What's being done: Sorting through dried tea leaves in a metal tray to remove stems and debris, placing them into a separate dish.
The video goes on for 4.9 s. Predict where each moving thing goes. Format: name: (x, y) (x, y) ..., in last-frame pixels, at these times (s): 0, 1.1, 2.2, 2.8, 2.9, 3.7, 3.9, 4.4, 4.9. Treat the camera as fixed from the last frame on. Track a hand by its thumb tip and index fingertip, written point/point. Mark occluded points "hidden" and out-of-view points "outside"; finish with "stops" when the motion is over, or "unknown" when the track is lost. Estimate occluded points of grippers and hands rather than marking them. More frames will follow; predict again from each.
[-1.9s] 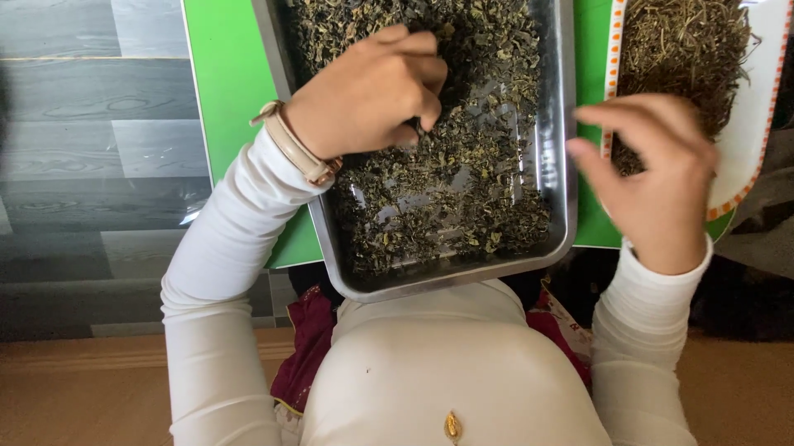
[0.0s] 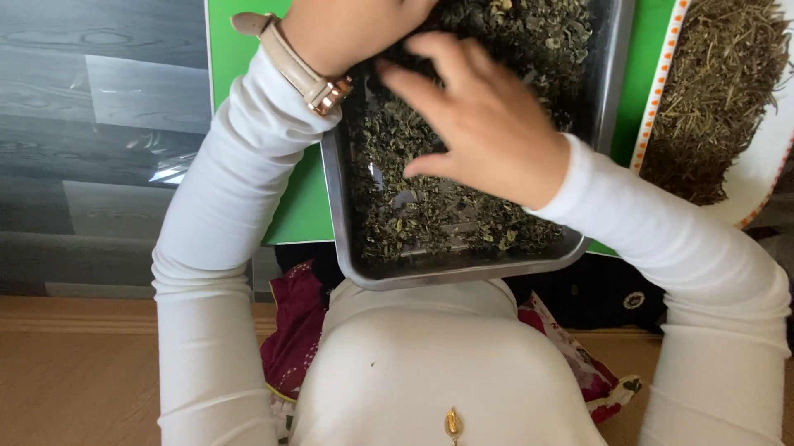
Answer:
dried tea leaves: (434, 186) (445, 155) (469, 108) (467, 100) (468, 98) (458, 123) (458, 131) (452, 116) (442, 105)
right hand: (411, 175)/(388, 74) (397, 119)/(384, 17) (496, 172)/(481, 170) (523, 73)/(529, 15) (513, 88)/outside (506, 165)/(506, 116) (499, 180)/(500, 144) (526, 149)/(522, 131) (516, 153)/(513, 136)

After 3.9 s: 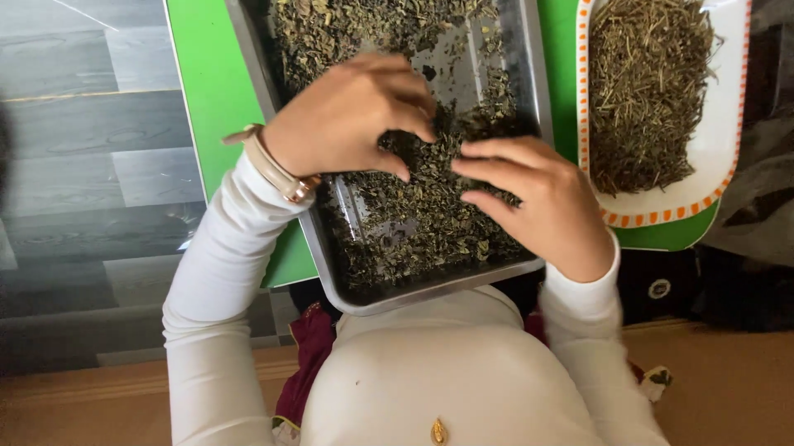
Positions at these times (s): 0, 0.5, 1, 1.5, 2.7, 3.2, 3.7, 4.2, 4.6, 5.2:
dried tea leaves: (422, 161) (415, 149) (406, 141) (405, 137) (401, 125) (407, 122) (408, 168) (407, 124) (407, 125) (387, 73)
left hand: (409, 185)/(428, 144) (389, 105)/(405, 77) (385, 131)/(378, 117) (453, 50)/(467, 64) (455, 103)/(465, 78) (489, 51)/(476, 62) (653, 68)/(638, 84) (463, 89)/(474, 74) (461, 89)/(460, 86) (657, 69)/(649, 87)
right hand: (465, 196)/(456, 166) (485, 165)/(475, 150) (479, 170)/(470, 156) (477, 175)/(470, 157) (475, 180)/(470, 162) stops

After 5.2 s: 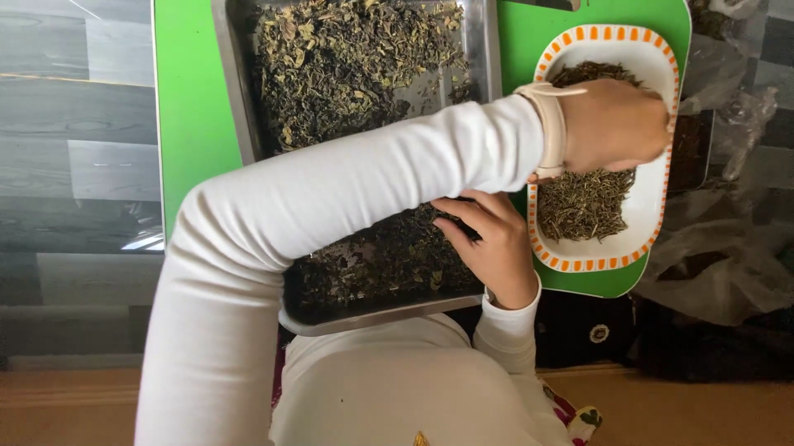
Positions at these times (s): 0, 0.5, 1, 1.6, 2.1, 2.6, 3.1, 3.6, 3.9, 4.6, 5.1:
dried tea leaves: (366, 109) (377, 162) (374, 178) (380, 167) (376, 166) (379, 157) (378, 155) (374, 206) (374, 206) (371, 161) (373, 157)
left hand: (601, 140)/(594, 154) (366, 165)/(387, 74) (390, 152)/(402, 151) (364, 183)/(365, 166) (351, 199)/(345, 189) (436, 104)/(446, 97) (446, 70)/(450, 88) (569, 136)/(590, 157) (476, 108)/(512, 125) (357, 165)/(357, 135) (349, 110)/(364, 114)

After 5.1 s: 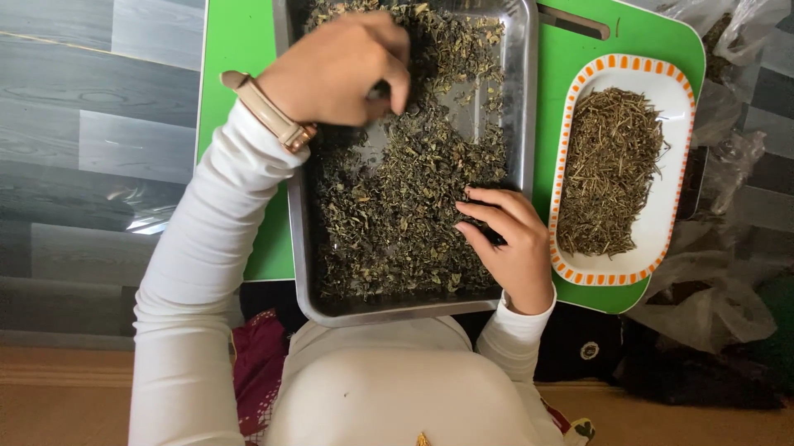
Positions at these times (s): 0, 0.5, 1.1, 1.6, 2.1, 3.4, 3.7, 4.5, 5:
dried tea leaves: (407, 155) (407, 156) (408, 155) (407, 155) (408, 156) (405, 213) (405, 213) (410, 154) (412, 155)
left hand: (387, 107)/(403, 112) (379, 144)/(387, 134) (385, 121)/(409, 115) (375, 123)/(382, 123) (369, 174)/(376, 174) (590, 150)/(599, 168) (602, 142)/(613, 162) (377, 132)/(382, 124) (385, 164)/(390, 156)

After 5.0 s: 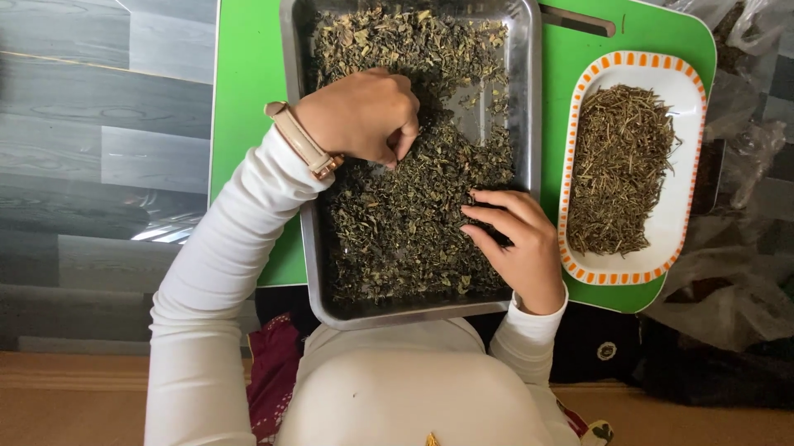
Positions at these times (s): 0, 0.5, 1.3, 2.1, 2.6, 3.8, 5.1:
left hand: (391, 169)/(396, 161) (374, 136)/(387, 131) (378, 127)/(384, 128) (374, 131)/(384, 125) (420, 125)/(408, 132) (379, 75)/(371, 26) (346, 36)/(358, 44)
right hand: (463, 224)/(465, 207) (463, 224)/(465, 207) (463, 225)/(464, 208) (462, 225)/(463, 208) (471, 222)/(471, 214) (601, 207)/(615, 200) (468, 234)/(474, 223)

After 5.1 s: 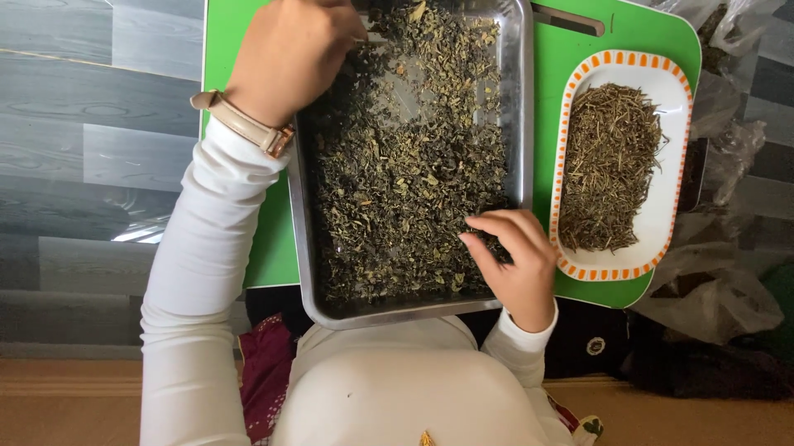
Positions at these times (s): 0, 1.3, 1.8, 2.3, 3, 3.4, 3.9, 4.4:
left hand: (340, 32)/(351, 40) (367, 68)/(402, 64) (353, 49)/(369, 57) (380, 80)/(384, 77) (365, 46)/(365, 47) (387, 91)/(388, 86) (388, 62)/(385, 67) (380, 56)/(381, 62)
right hand: (463, 232)/(469, 221) (452, 231)/(457, 218) stops

